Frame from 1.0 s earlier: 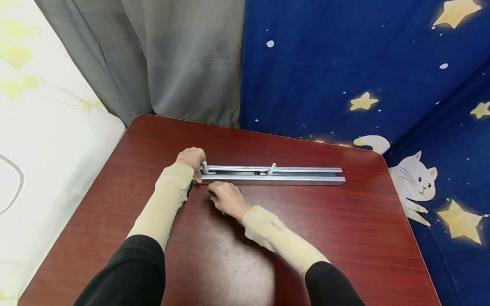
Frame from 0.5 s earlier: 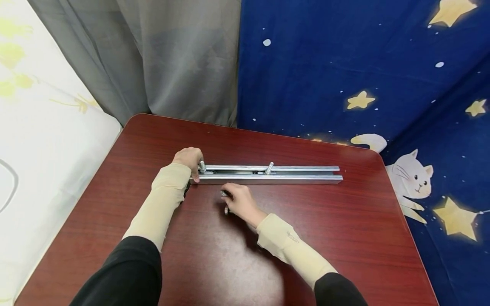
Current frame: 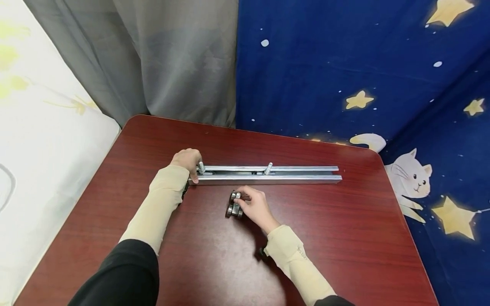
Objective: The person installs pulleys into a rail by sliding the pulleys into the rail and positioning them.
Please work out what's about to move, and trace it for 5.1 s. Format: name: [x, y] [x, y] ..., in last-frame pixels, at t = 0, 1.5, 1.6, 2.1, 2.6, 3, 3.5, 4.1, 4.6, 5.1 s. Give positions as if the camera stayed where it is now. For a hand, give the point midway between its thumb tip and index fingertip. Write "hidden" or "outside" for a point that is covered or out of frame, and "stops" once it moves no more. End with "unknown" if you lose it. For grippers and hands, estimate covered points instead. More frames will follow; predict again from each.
metal pulley with wheels and bolt: [234, 205] [242, 202] [243, 202] [244, 202] [243, 202] [245, 202] [263, 199] [288, 196] [310, 193] [327, 191]
right hand: [231, 197] [243, 195] [243, 195] [244, 194] [243, 197] [245, 196] [266, 190] [291, 186] [315, 184] [334, 182]

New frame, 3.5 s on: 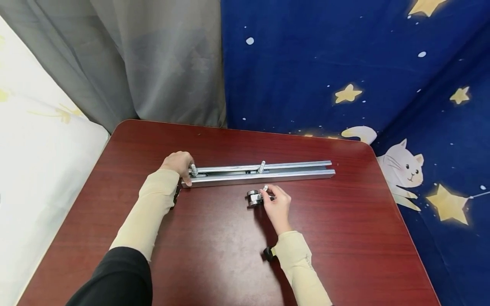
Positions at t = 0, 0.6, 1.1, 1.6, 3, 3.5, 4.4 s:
metal pulley with wheels and bolt: [256, 198] [281, 193] [303, 189] [320, 187] [342, 180] [344, 172] [334, 167]
right hand: [258, 189] [284, 183] [307, 180] [326, 178] [350, 171] [351, 161] [340, 156]

